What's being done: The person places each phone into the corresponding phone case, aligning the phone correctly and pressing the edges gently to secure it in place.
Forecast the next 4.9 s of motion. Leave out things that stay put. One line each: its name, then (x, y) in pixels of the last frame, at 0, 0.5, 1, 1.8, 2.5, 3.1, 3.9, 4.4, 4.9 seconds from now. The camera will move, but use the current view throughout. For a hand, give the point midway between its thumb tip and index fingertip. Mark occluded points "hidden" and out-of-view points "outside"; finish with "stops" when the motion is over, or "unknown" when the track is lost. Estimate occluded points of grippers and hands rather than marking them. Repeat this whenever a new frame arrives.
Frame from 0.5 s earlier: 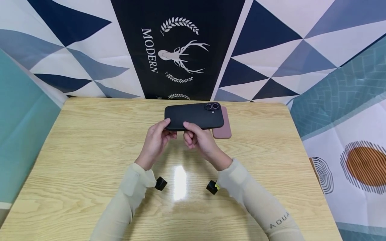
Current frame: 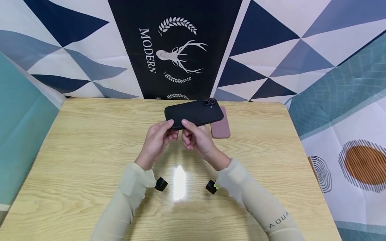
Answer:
black phone in black case: (194, 113) (194, 112) (190, 114) (182, 110) (181, 124) (175, 126) (175, 126) (174, 125) (172, 125)
left hand: (180, 125) (183, 127) (184, 128) (186, 131) (175, 133) (172, 136) (172, 138) (155, 133) (149, 131)
right hand: (192, 129) (191, 129) (188, 132) (194, 114) (195, 125) (190, 125) (190, 124) (188, 124) (186, 123)

